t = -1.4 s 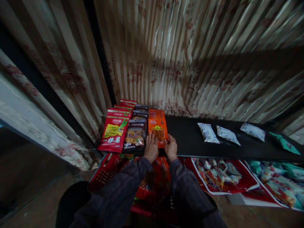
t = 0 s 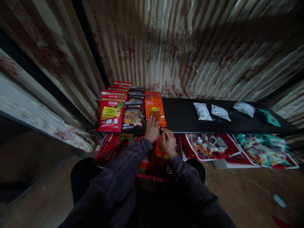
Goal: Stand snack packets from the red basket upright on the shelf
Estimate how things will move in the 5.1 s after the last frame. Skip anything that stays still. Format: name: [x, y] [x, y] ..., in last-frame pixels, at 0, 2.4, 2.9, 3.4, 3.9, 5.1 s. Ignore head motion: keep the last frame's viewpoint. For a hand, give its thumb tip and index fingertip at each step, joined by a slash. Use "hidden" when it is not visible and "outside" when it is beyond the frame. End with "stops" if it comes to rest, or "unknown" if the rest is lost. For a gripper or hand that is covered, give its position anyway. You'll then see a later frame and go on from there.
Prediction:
orange snack packet: hidden [151, 150] [152, 147] [155, 145] [154, 139] [157, 138]
right hand: [164, 133]/[160, 129] [158, 146]/[157, 147] [160, 141]/[158, 141] [164, 137]/[163, 138] [162, 143]/[161, 142] [164, 142]/[167, 135]

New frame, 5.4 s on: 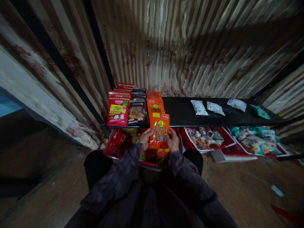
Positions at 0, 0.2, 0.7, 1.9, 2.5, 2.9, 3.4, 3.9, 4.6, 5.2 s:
orange snack packet: [159, 130] [159, 130] [160, 132] [154, 139] [156, 138] [156, 138] [160, 129] [160, 125] [162, 120] [158, 114]
left hand: [156, 131]/[156, 129] [156, 131]/[155, 129] [156, 131]/[154, 130] [149, 130]/[156, 132] [151, 133]/[154, 133] [151, 134]/[152, 133] [155, 136]/[155, 131] [155, 132]/[155, 127] [158, 125]/[157, 123] [153, 120]/[153, 119]
right hand: [166, 134]/[168, 128] [165, 133]/[168, 128] [167, 132]/[167, 128] [159, 137]/[157, 134] [164, 137]/[164, 137] [165, 137]/[165, 137] [169, 131]/[168, 131] [166, 130]/[166, 127] [168, 126]/[168, 123] [165, 118]/[164, 117]

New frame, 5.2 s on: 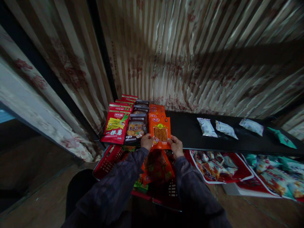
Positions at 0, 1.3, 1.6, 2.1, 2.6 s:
left hand: [154, 138]/[154, 138] [154, 136]/[153, 131] [155, 138]/[154, 130] stops

